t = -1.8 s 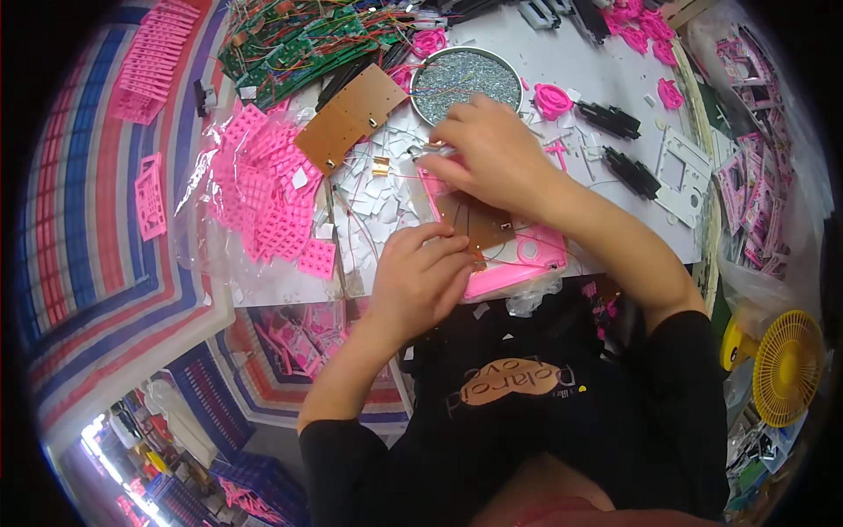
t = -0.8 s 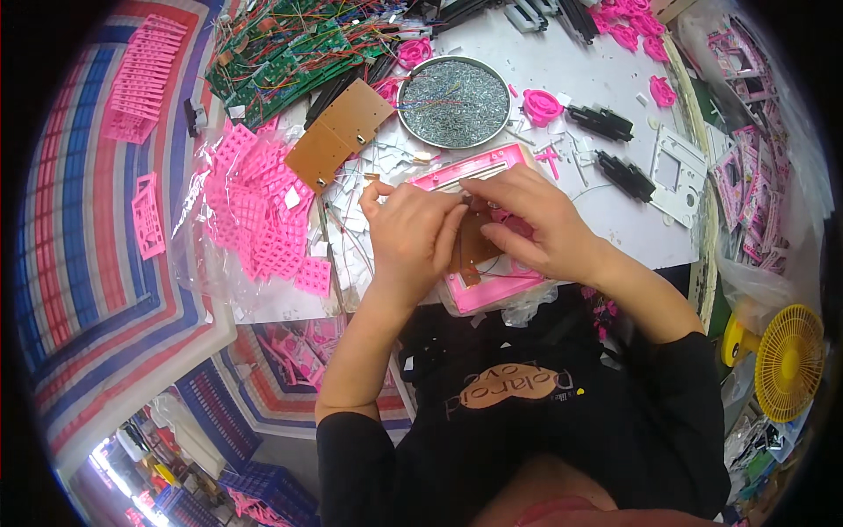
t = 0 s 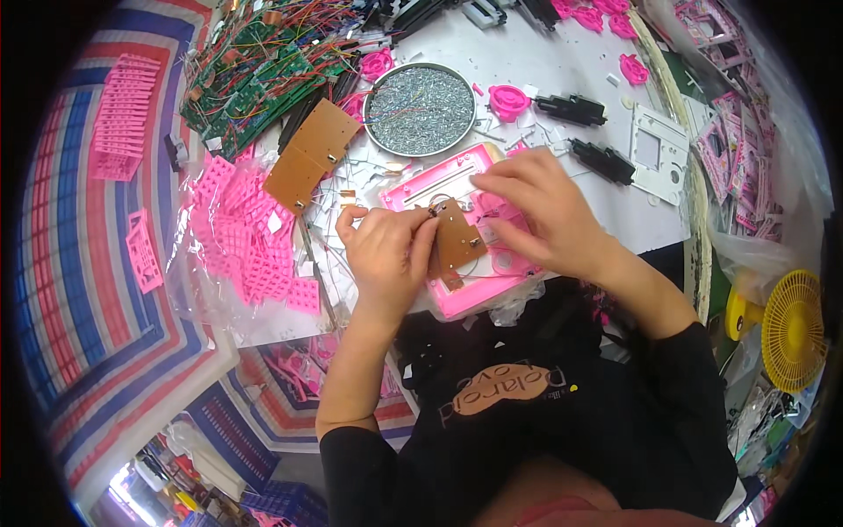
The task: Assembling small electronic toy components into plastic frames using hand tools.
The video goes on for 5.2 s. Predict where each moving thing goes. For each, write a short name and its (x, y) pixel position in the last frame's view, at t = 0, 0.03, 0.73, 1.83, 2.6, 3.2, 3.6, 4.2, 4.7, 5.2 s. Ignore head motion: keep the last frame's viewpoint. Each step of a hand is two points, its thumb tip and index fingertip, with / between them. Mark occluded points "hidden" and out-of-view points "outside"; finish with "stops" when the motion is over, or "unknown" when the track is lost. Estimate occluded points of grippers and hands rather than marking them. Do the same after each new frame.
brown circuit board with wires: (454, 240) (454, 240) (454, 243) (441, 222) stops
black and grey roller mechanism: (602, 161) (602, 161) (602, 161) (445, 226) (451, 242) (459, 234) (459, 234) (471, 227) stops
grey electric screwdriver: outside outside outside hidden hidden hidden hidden (609, 185) (569, 236) (581, 178)
left hand: (432, 221)/(425, 220) (432, 220)/(427, 218) (435, 221)/(433, 214) (414, 220)/(410, 213) (431, 239)/(428, 223) (414, 201)/(411, 194) (428, 122)/(419, 121) (449, 249)/(446, 243) (457, 253)/(447, 248) (460, 261)/(437, 230)
right hand: (499, 222)/(481, 183) (501, 223)/(481, 185) (483, 247)/(454, 205) (478, 242)/(446, 197) (482, 244)/(448, 227) (518, 167)/(498, 110) outside (520, 258)/(498, 178) (479, 336)/(469, 241) (468, 230)/(468, 166)

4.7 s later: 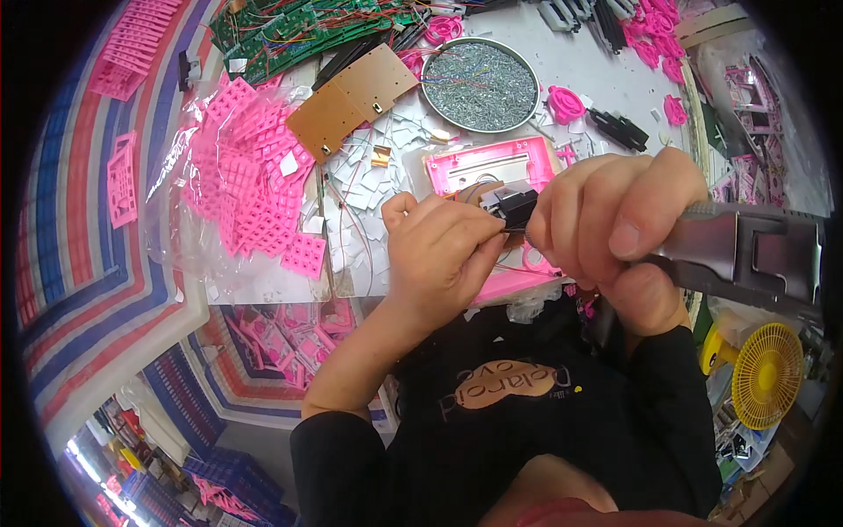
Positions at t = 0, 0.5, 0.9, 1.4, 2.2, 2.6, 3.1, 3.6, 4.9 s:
black and grey roller mechanism: (508, 213) (496, 219) (500, 232) (512, 229) (512, 235) (512, 235) (512, 236) (521, 232) (514, 240)
grey electric screwdriver: (711, 248) (698, 204) (663, 230) (641, 276) (617, 207) (619, 206) (615, 203) (661, 188) (711, 176)
left hand: (497, 239)/(495, 231) (487, 248)/(476, 211) (488, 256)/(474, 218) (496, 259)/(479, 220) (497, 263)/(481, 225) (497, 262)/(483, 226) (496, 263)/(483, 223) (493, 269)/(482, 226) (484, 269)/(486, 224)
right hand: (645, 323)/(630, 228) (616, 216)/(608, 156) (568, 262)/(567, 200) (552, 303)/(555, 249) (513, 257)/(508, 194) (515, 254)/(516, 196) (520, 261)/(511, 190) (628, 278)/(606, 184) (721, 216)/(692, 135)

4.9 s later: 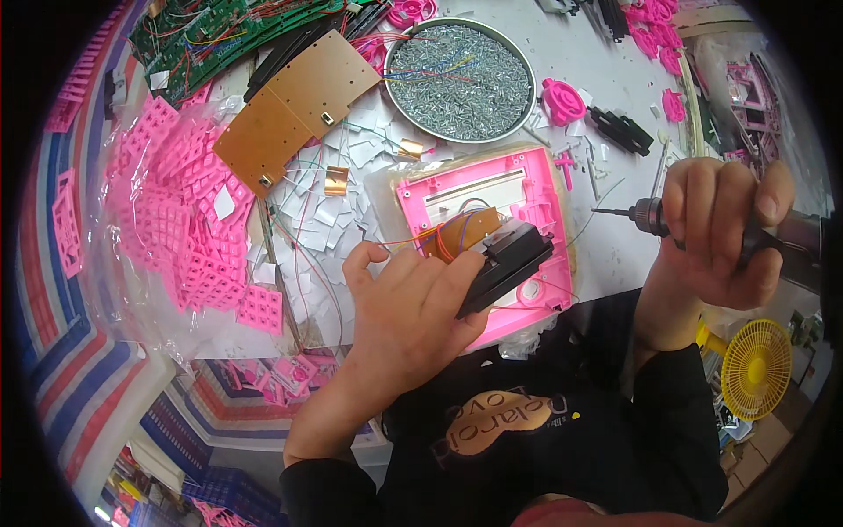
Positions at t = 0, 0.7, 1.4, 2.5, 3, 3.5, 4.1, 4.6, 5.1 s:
grey electric screwdriver: (757, 237) (758, 235) (740, 148) hidden hidden (631, 24) stops
left hand: (472, 306)/(476, 262) (469, 309)/(474, 274) (464, 311)/(479, 271) (467, 313)/(473, 274) (479, 259)/(474, 245) (473, 253)/(478, 245) (470, 255)/(482, 242) (462, 295)/(477, 266) (465, 315)/(482, 269)
right hand: (768, 303)/(769, 214) (763, 300)/(762, 205) (640, 172)/(648, 54) (527, 292)/(510, 240) (524, 303)/(503, 225) (520, 302)/(500, 232) stops

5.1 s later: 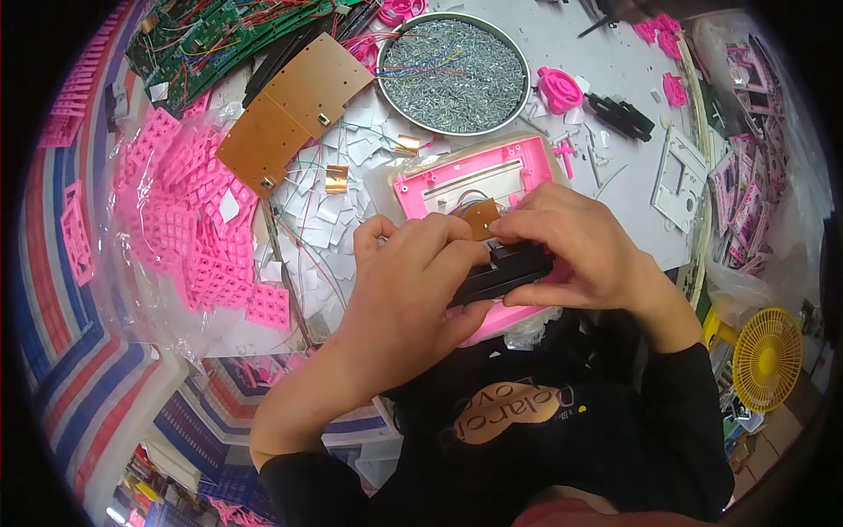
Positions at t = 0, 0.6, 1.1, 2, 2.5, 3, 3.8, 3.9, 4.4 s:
black and grey roller mechanism: (499, 271) (494, 273) (500, 205) (459, 172) (465, 170) (497, 158) (498, 159) (495, 159) (485, 165)
grey electric screwdriver: (619, 11) (619, 11) (619, 11) (619, 11) (708, 75) (800, 210) (813, 231) (812, 239) (687, 131)
left hand: (468, 306)/(481, 261) (472, 306)/(474, 239) (461, 289)/(437, 223) (440, 247)/(431, 212) (462, 71)/(446, 71) (507, 182)/(509, 176) (526, 195)/(516, 198) (523, 201)/(514, 195) (508, 195)/(492, 157)
right hand: (518, 295)/(497, 229) (519, 293)/(498, 226) (539, 231)/(530, 181) (514, 192)/(485, 153) unknown

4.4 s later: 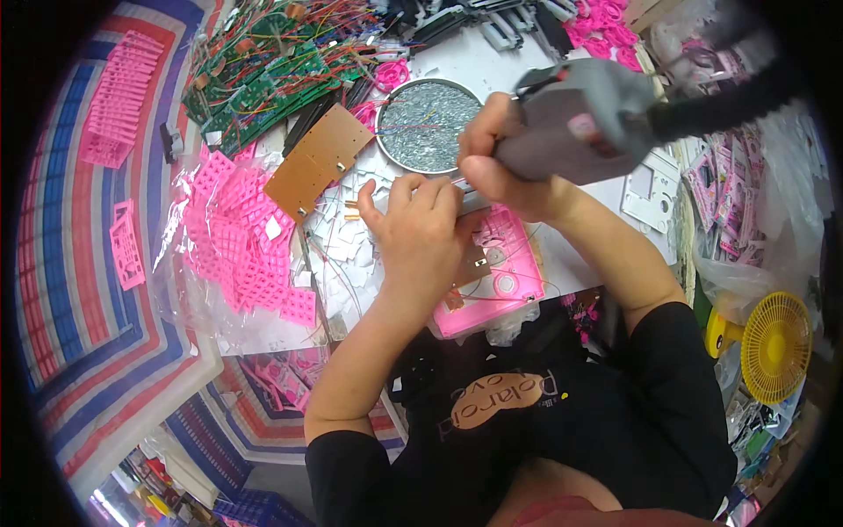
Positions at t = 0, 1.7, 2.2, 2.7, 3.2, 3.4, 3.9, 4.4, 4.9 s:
pink plastic toy frame: (479, 261) (111, 277) hidden hidden hidden hidden hidden hidden hidden
grey electric screwdriver: (566, 129) hidden outside stops
pink plastic toy frame: hidden hidden (97, 207) (488, 306) (460, 230) (481, 234) (485, 222) (449, 240) (446, 210)
cartoon-printed faceplate with white back: (651, 190) (651, 190) (651, 190) (651, 190) (637, 183) (654, 173) (457, 235) (417, 252) (341, 284)
left hand: (476, 215)/(459, 187) (139, 187)/(108, 194) (125, 262)/(115, 259) (405, 314)/(385, 260) (421, 268)/(403, 215) (445, 283)/(435, 231) (445, 298)/(451, 272) (436, 283)/(340, 226) (408, 307)/(265, 267)
right hand: (458, 173)/(477, 153) (507, 234)/(504, 224) (496, 233)/(493, 200) (524, 339)/(493, 286) (646, 180)/(653, 131) (663, 157)/(668, 128) (520, 358)/(517, 321) (475, 285)/(459, 219) (493, 252)/(456, 203)

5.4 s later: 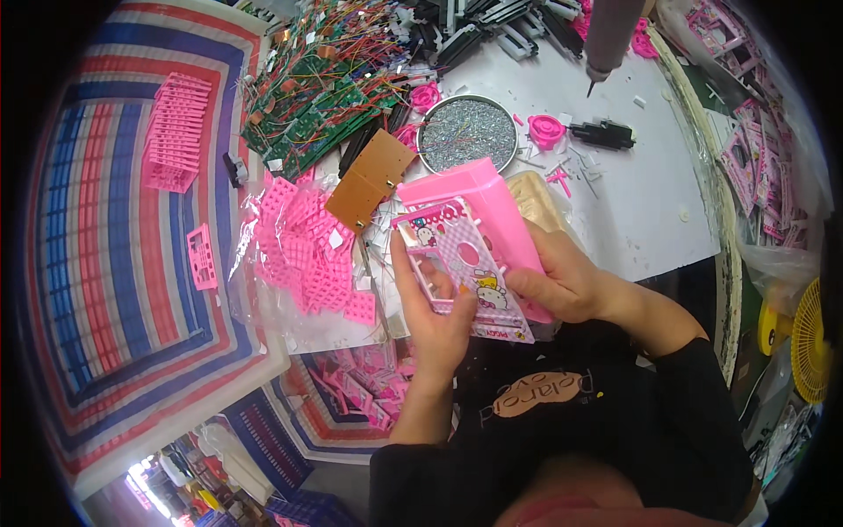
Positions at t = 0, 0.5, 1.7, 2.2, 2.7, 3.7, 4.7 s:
pink plastic toy frame: (477, 237) (475, 244) (488, 257) (479, 259) (480, 268) (469, 235) (506, 252)
cartoon-printed faceplate with white back: (460, 270) (460, 268) (479, 287) (471, 289) (471, 297) (470, 257) hidden
left hand: (473, 293)/(391, 234) (487, 292)/(396, 247) (498, 309)/(415, 263) (486, 316)/(407, 269) (487, 323)/(405, 278) (393, 271)/(411, 251) (474, 312)/(487, 284)
right hand: (507, 279)/(479, 229) (509, 316)/(476, 236) (511, 312)/(471, 245) (509, 324)/(470, 255) (506, 340)/(462, 263) (531, 296)/(503, 259) (564, 241)/(537, 207)

